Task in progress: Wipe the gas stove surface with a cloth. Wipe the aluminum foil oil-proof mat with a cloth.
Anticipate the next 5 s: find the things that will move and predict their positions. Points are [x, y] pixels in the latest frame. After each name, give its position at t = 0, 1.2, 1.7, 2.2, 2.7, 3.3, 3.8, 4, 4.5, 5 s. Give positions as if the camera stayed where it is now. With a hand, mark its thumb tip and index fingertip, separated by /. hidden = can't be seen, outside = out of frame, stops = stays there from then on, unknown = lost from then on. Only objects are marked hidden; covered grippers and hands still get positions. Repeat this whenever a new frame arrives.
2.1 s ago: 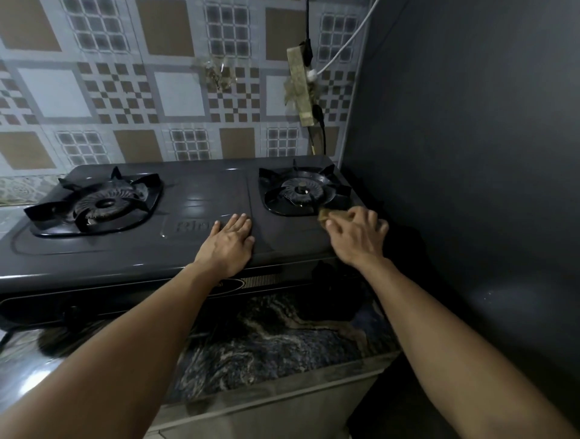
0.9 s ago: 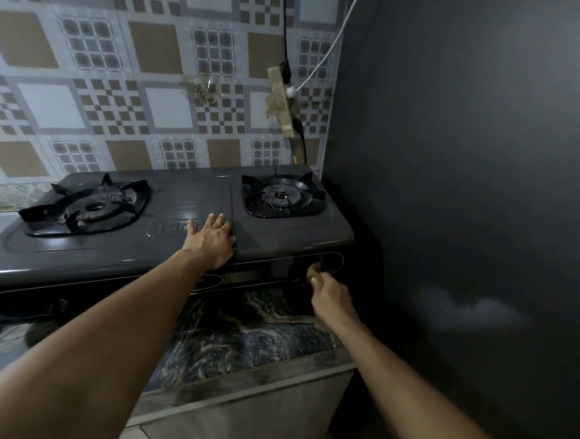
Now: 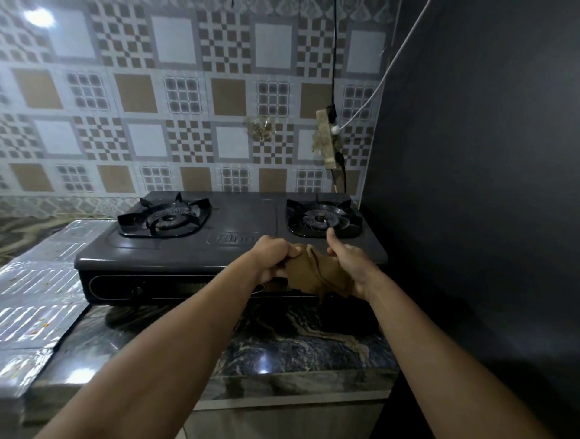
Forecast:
brown cloth: [316, 272] [280, 261] [217, 278] [119, 285] [33, 310] outside outside outside outside outside
aluminum foil oil-proof mat: [38, 290] [38, 290] [38, 290] [38, 290] outside outside outside outside outside outside
left hand: [298, 253]/[301, 253] [277, 259]/[263, 259] [177, 258]/[181, 263] [78, 266]/[77, 267] outside outside outside outside outside outside
right hand: [325, 229]/[321, 253] [284, 219]/[280, 230] [221, 229]/[215, 238] [100, 249]/[99, 262] [29, 299]/[29, 288] outside outside outside outside outside

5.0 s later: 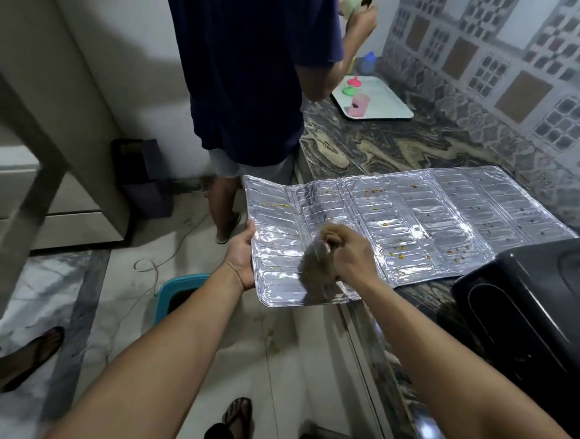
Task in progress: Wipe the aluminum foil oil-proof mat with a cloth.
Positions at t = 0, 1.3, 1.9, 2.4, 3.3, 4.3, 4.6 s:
brown cloth: [324, 252] [363, 249] [342, 234] [301, 222] [281, 209] [265, 233] [262, 274]
aluminum foil oil-proof mat: [394, 226] [396, 229] [397, 235] [379, 233] [368, 231] [376, 232] [376, 232]
left hand: [256, 219]/[290, 231] [264, 216]/[284, 227] [263, 219]/[282, 227] [256, 208]/[276, 217] [245, 185]/[277, 199] [255, 181]/[281, 198] [260, 185]/[283, 201]
right hand: [341, 248]/[320, 233] [380, 245]/[362, 238] [354, 226]/[340, 228] [310, 235]/[292, 231] [299, 208]/[283, 189] [285, 239]/[263, 227] [287, 270]/[258, 263]

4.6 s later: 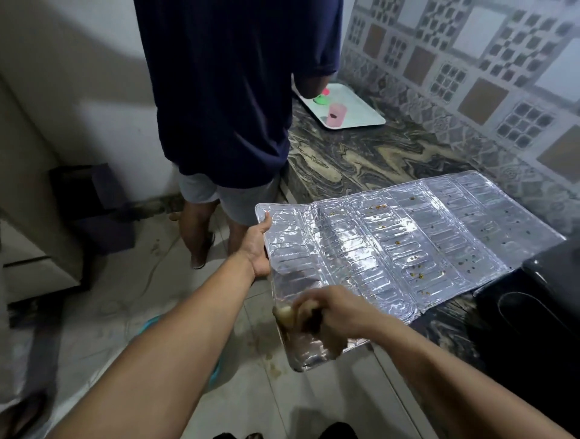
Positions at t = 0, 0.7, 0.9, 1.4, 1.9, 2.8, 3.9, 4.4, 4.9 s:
brown cloth: [301, 319] [334, 212] [315, 214] [315, 206] [286, 206] [357, 201] [411, 223] [378, 202] [377, 200]
aluminum foil oil-proof mat: [403, 251] [408, 246] [402, 243] [404, 240] [403, 238] [406, 238] [413, 240] [414, 233] [413, 232]
left hand: [272, 214]/[298, 228] [267, 208]/[285, 211] [262, 210]/[281, 213] [259, 208]/[282, 212] [236, 201]/[287, 209] [268, 209]/[256, 218] [360, 243]/[334, 208] stops
right hand: [328, 309]/[294, 307] [334, 218]/[328, 212] [323, 218]/[307, 224] [312, 211]/[302, 216] [307, 214]/[286, 198] [359, 204]/[348, 200] [399, 231]/[403, 213] [364, 211]/[361, 196] [364, 205]/[362, 193]

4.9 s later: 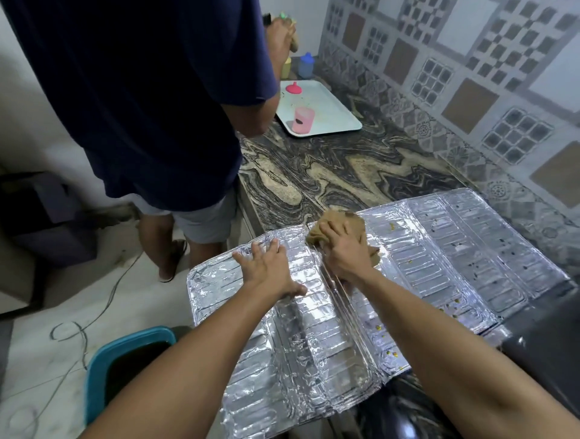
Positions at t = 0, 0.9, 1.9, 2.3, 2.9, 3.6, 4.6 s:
brown cloth: [338, 231] [367, 288] [396, 302] [342, 289] [345, 324] [379, 311] [337, 309]
aluminum foil oil-proof mat: [367, 290] [368, 297] [375, 297] [352, 269] [342, 271] stops
left hand: [310, 288]/[283, 238] [307, 295]/[309, 233] [304, 293]/[307, 226] [299, 270]/[298, 235] [308, 281]/[303, 230] stops
right hand: [322, 238]/[321, 221] [350, 304]/[349, 273] [373, 311]/[378, 283] [322, 307]/[324, 277] [342, 359]/[324, 323] [380, 286]/[373, 285] [355, 325]/[337, 310]

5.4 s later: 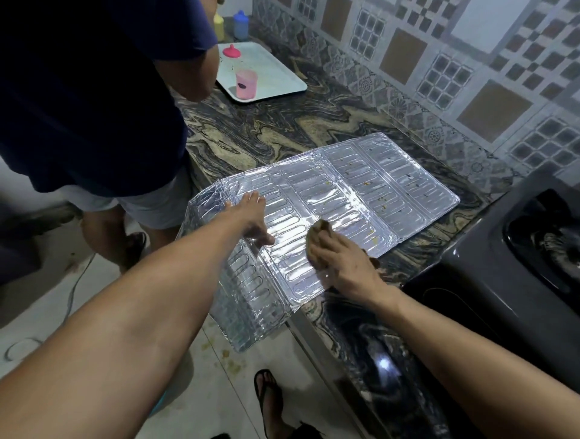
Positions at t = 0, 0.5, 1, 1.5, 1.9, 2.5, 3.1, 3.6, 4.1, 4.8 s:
brown cloth: [320, 241] [302, 277] [296, 245] [336, 232] [359, 221] [284, 210] [297, 176] [316, 162] [341, 199] [364, 217]
aluminum foil oil-proof mat: [304, 220] [304, 220] [302, 220] [299, 224] [299, 232] [301, 233] [306, 227] [310, 228] [297, 227] [285, 234]
left hand: [272, 242]/[262, 195] [272, 243]/[262, 195] [271, 244]/[260, 197] [282, 238]/[252, 203] [285, 258]/[255, 199] [284, 256]/[251, 196] [282, 255]/[252, 195] [282, 254]/[252, 196] [280, 255]/[248, 199] [283, 253]/[263, 196]
right hand: [322, 260]/[314, 251] [331, 302]/[301, 301] [300, 269]/[285, 243] [336, 261]/[334, 220] [344, 242]/[355, 211] [282, 229]/[275, 214] [301, 192]/[294, 176] [315, 176]/[308, 168] [343, 213]/[337, 195] [361, 233]/[355, 214]

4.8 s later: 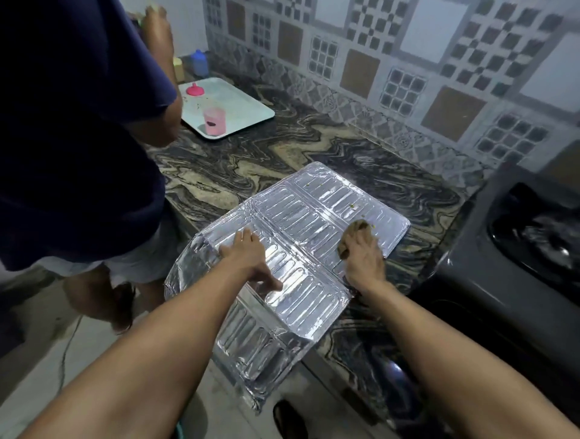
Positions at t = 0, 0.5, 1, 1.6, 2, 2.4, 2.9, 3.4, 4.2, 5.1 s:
brown cloth: [354, 234] [354, 235] [345, 220] [269, 215] [253, 202] [338, 182] [315, 239] [325, 228] [357, 230] [308, 188]
aluminum foil oil-proof mat: [281, 267] [287, 265] [284, 263] [290, 262] [290, 260] [292, 263] [295, 271] [289, 261] [289, 264] [294, 265]
left hand: [282, 288]/[252, 231] [284, 289]/[258, 262] [283, 287]/[257, 251] [282, 285]/[253, 245] [281, 284]/[254, 246] [280, 285]/[251, 242] [284, 288]/[257, 255] [282, 285]/[252, 239] [303, 261]/[261, 214] [300, 260]/[261, 213]
right hand: [355, 251]/[345, 233] [346, 246]/[347, 235] [341, 233]/[338, 216] [275, 235]/[264, 222] [261, 218]/[250, 206] [340, 192]/[342, 192] [362, 206]/[366, 200] [301, 228]/[305, 209] [346, 223]/[356, 209] [294, 186]/[301, 173]

